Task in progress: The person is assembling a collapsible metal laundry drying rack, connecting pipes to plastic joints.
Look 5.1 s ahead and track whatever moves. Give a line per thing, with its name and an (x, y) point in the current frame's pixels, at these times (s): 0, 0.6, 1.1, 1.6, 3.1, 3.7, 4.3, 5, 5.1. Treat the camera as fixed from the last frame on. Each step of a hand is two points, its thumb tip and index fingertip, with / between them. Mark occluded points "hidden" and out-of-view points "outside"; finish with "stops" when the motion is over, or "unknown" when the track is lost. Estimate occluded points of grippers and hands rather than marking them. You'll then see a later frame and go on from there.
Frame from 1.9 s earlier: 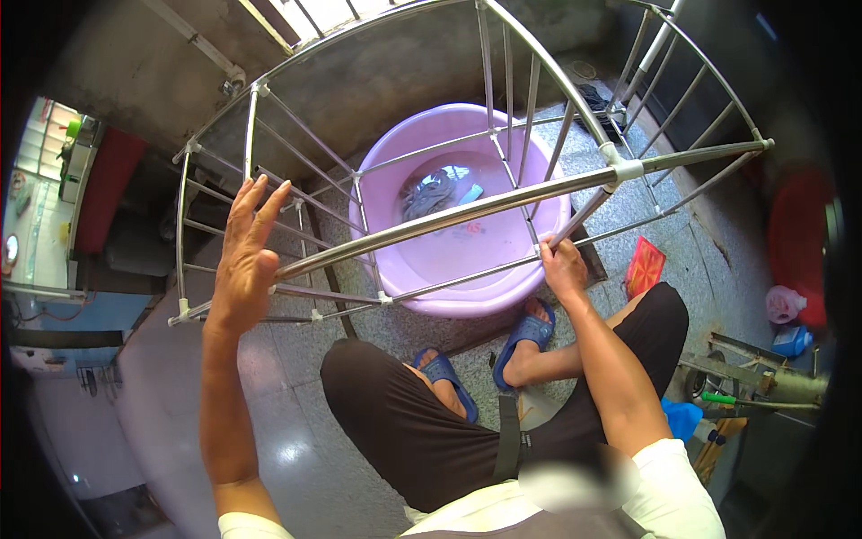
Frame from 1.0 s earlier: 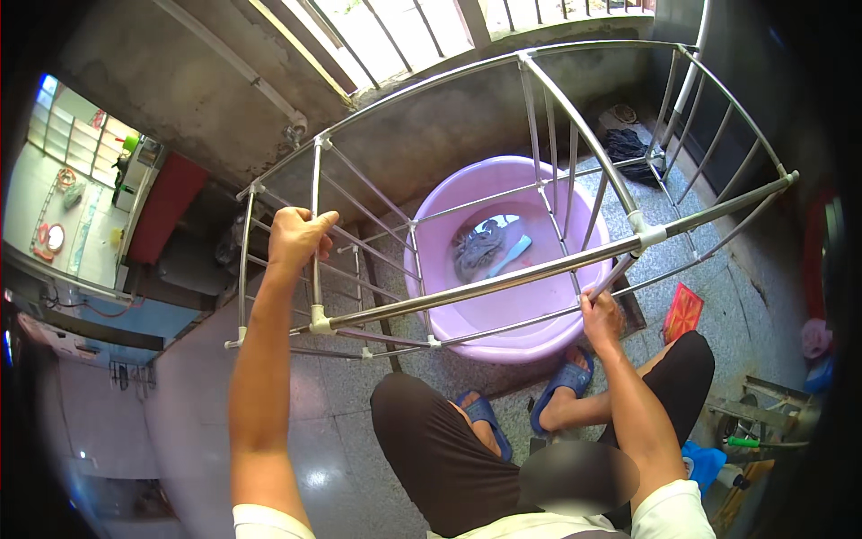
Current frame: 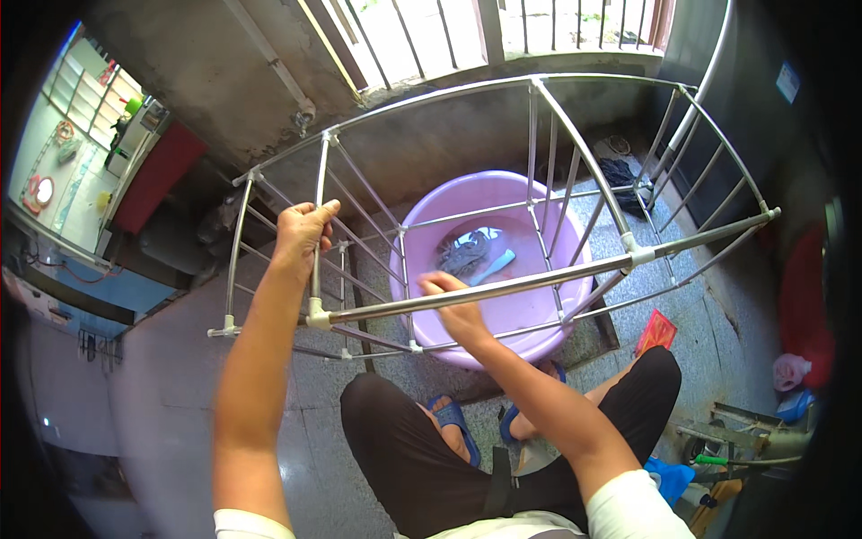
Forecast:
metal pipe drying rack with white plastic joints: (465, 226) (444, 228) (451, 225) (451, 225) (455, 230) (471, 226) (483, 230) (475, 236) (474, 236)
left hand: (337, 201)/(330, 216) (317, 207)/(332, 216) (324, 205)/(330, 218) (328, 213)/(322, 224) (358, 178)/(327, 150) (347, 174)/(329, 146) (344, 174)/(332, 155) (348, 189)/(342, 170) (348, 190)/(342, 169)
right hand: (425, 285)/(421, 285) (335, 222)/(332, 217) (334, 220)/(335, 217) (329, 225)/(331, 223) (334, 231)/(338, 230) (455, 337)/(452, 328) (582, 297)/(577, 295) (558, 293)/(555, 291) (558, 295)/(558, 287)

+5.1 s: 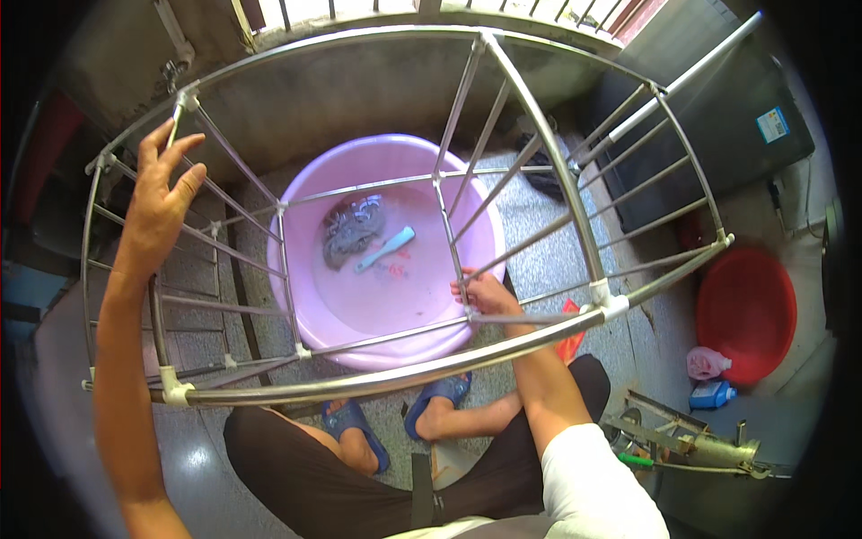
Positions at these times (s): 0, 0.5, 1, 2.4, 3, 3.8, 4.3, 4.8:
metal pipe drying rack with white plastic joints: (366, 218) (370, 223) (367, 219) (371, 223) (377, 221) (377, 220) (345, 211) (371, 203)
left hand: (201, 167)/(199, 135) (207, 175)/(200, 139) (207, 187)/(202, 146) (203, 200)/(197, 157) (205, 200)/(198, 160) (180, 205)/(182, 165) (212, 162)/(198, 126) (46, 376)/(38, 355)
right hand: (462, 281)/(461, 269) (461, 283)/(462, 269) (472, 251)/(464, 248) (446, 215)/(447, 218) (451, 211)/(444, 217) (433, 251)/(441, 246) (446, 241)/(450, 242) (512, 252)/(508, 243)

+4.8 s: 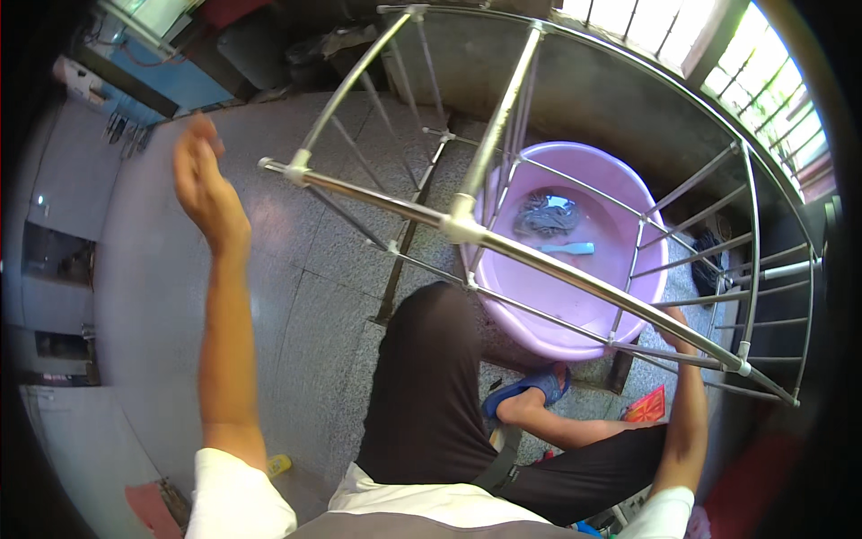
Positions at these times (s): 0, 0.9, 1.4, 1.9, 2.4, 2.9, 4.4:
metal pipe drying rack with white plastic joints: (572, 209) (578, 200) (576, 201) (591, 204) (604, 211) (584, 199) (596, 219)
left hand: (211, 143)/(214, 121) (378, 249)/(376, 246) (375, 245)/(370, 237) (430, 223)/(434, 205) (419, 217)/(420, 197) (563, 282)/(570, 280) (359, 156)/(368, 157)
right hand: (652, 318)/(652, 309) (667, 346)/(662, 341) (646, 340)/(640, 338) (636, 323)/(632, 319) (638, 319)/(638, 314) (620, 322)/(622, 315) (752, 373)/(762, 358)

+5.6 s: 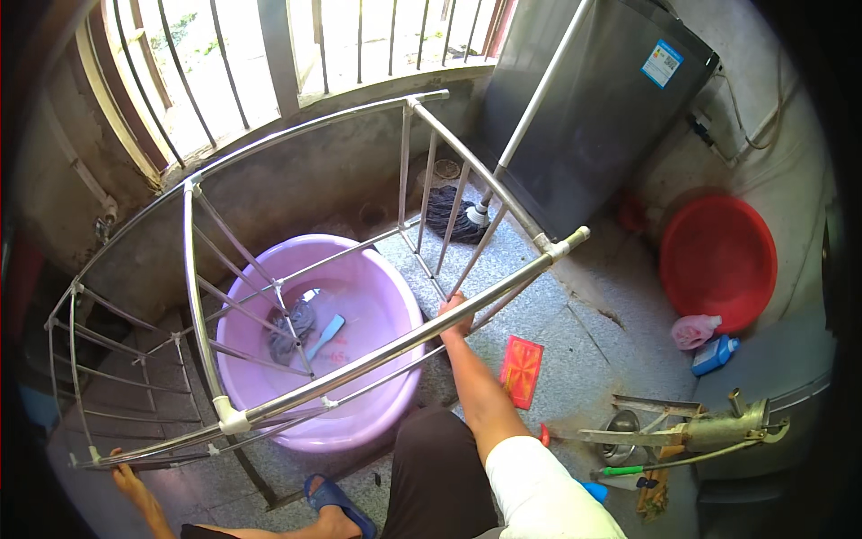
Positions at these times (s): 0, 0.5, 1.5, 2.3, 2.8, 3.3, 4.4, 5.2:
metal pipe drying rack with white plastic joints: (249, 330) (248, 333) (254, 330) (253, 331) (255, 327) (251, 327) (213, 359) (232, 342)
right hand: (442, 304)/(451, 299) (443, 302)/(448, 298) (438, 273)/(446, 259) (450, 294)/(452, 277) (467, 306)/(473, 282) (455, 312)/(459, 299) (454, 201)/(452, 176) (446, 310)/(442, 304)

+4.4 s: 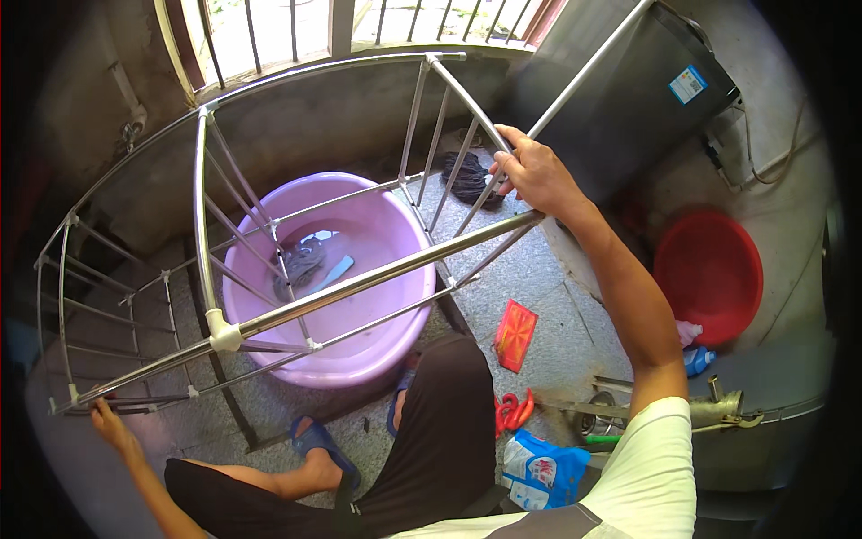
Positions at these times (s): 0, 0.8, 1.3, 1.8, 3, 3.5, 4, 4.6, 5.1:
metal pipe drying rack with white plastic joints: (236, 269) (245, 266) (234, 272) (241, 269) (240, 264) (242, 265) (233, 287) (243, 263) (236, 267)
left hand: (95, 395)/(102, 391) (91, 401)/(89, 392) (86, 407)/(84, 397) (84, 403)/(84, 395) (92, 418)/(95, 411) (91, 416)/(95, 411) (92, 413)/(95, 407) (89, 415)/(92, 410) (85, 430)/(89, 422)
right hand: (501, 154)/(499, 134) (454, 267)/(451, 261) (442, 265)/(444, 269) (433, 241)/(431, 233) (428, 238)/(436, 248) (430, 238)/(434, 256) (433, 226)/(431, 221) (417, 225)/(417, 211) (417, 223)/(414, 205)

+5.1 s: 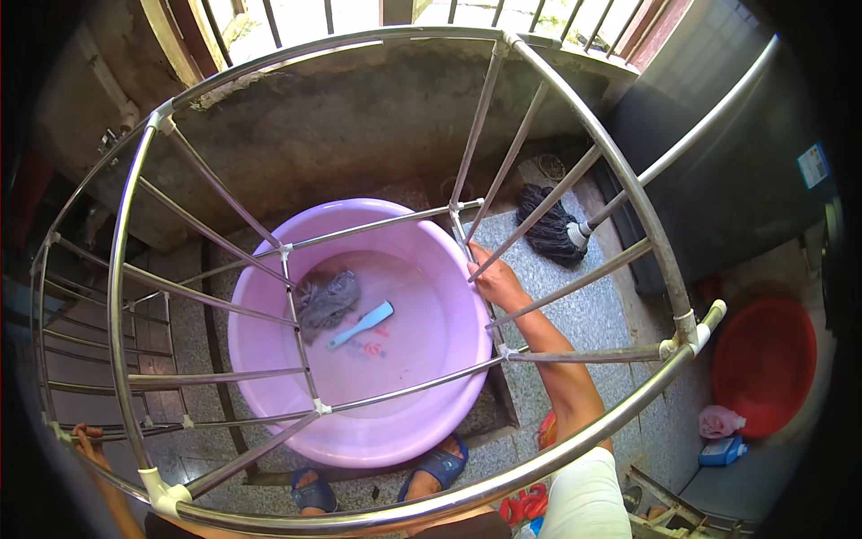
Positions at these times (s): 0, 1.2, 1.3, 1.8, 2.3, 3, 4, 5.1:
metal pipe drying rack with white plastic joints: (233, 307) (234, 310) (231, 312) (230, 311) (232, 310) (234, 309) (253, 316) (254, 314)
right hand: (470, 269)/(469, 244) (476, 281)/(482, 276) (478, 282)/(483, 277) (479, 284)/(486, 279) (504, 316)/(497, 304) (497, 307)/(496, 274) (312, 344)/(317, 318) (305, 329)/(309, 279)

